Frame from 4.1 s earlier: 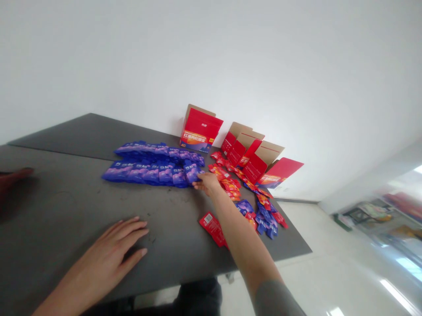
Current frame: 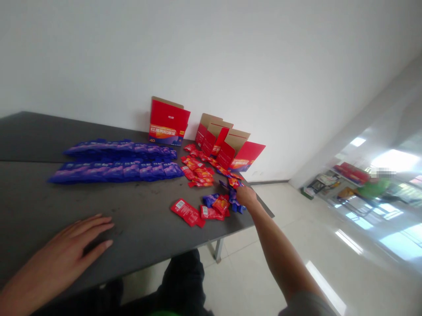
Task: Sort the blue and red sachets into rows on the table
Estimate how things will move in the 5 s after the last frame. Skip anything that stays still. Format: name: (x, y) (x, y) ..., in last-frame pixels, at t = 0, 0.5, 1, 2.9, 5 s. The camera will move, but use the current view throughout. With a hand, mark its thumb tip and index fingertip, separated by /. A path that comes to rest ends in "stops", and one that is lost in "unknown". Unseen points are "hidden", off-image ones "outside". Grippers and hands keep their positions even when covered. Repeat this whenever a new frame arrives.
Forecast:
blue sachet: (231, 190) (192, 178) (119, 157) hidden hidden
right hand: (236, 193)/(236, 192) (198, 164)/(201, 170) (120, 147)/(121, 154) (205, 200)/(210, 198) (231, 184)/(236, 185)

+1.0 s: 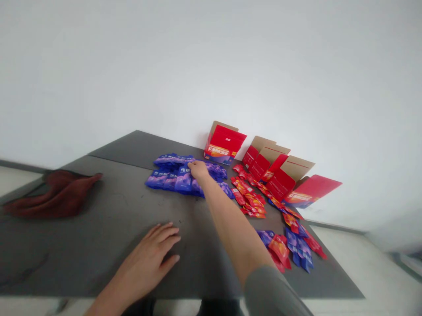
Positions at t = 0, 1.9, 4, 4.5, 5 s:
blue sachet: hidden (310, 258) (310, 258) (309, 264) (324, 246)
right hand: (189, 164)/(189, 170) (259, 236)/(264, 235) (292, 225)/(298, 227) (304, 264)/(301, 241) (326, 235)/(325, 232)

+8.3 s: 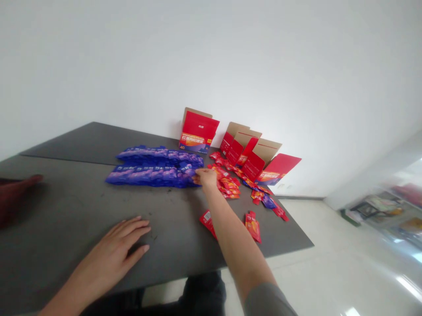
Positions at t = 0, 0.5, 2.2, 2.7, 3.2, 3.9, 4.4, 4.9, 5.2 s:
blue sachet: (268, 202) (268, 202) (268, 202) (268, 204) (251, 189) (194, 176) hidden hidden hidden
right hand: (196, 170)/(197, 171) (187, 176)/(188, 179) (248, 179)/(249, 182) (264, 204)/(270, 204) (249, 192)/(252, 192) (194, 175)/(200, 175) (244, 183)/(248, 184) (257, 191)/(256, 191) (255, 192)/(255, 188)

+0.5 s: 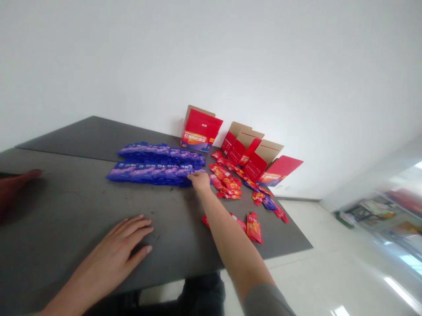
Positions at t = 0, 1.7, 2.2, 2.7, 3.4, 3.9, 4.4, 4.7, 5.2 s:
blue sachet: (269, 204) (269, 204) (269, 205) (254, 190) (197, 175) hidden hidden hidden hidden
right hand: (189, 175)/(190, 178) (250, 179)/(250, 183) (265, 205)/(271, 205) (252, 193)/(255, 193) (196, 174)/(202, 175) (246, 183)/(249, 184) (258, 192)/(257, 192) (256, 193)/(256, 188) (261, 187)/(259, 186)

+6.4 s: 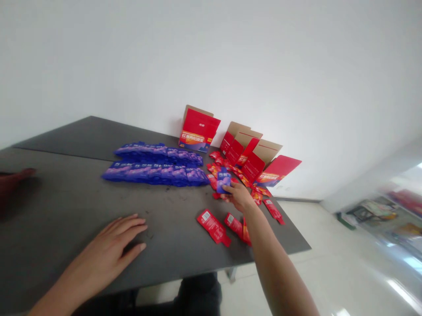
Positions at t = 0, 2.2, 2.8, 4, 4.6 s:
red sachet: hidden (235, 169) (125, 200) (105, 200) (102, 202)
left hand: (144, 247)/(148, 227) (141, 246)/(146, 228) (141, 243)/(149, 228) (127, 257)/(137, 248) (135, 256)/(140, 237)
right hand: (222, 186)/(225, 186) (236, 171)/(234, 176) (130, 203)/(130, 213) (88, 219)/(95, 210) (177, 214)/(190, 203)

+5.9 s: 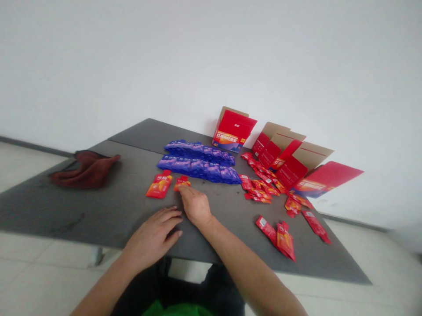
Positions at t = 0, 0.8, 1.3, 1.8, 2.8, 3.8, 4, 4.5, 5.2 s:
red sachet: (182, 183) (171, 185) stops
red sachet: (266, 228) (266, 228) (266, 228) (260, 218) (207, 213) (186, 189) (182, 188) (177, 189) (179, 189)
right hand: (181, 195)/(175, 189) (173, 198)/(171, 188) (202, 200)/(207, 194) (265, 225)/(261, 221) (201, 214)/(214, 197) (189, 191)/(191, 195) (185, 187)/(187, 193) (174, 204)/(187, 196) (178, 201)/(188, 194)

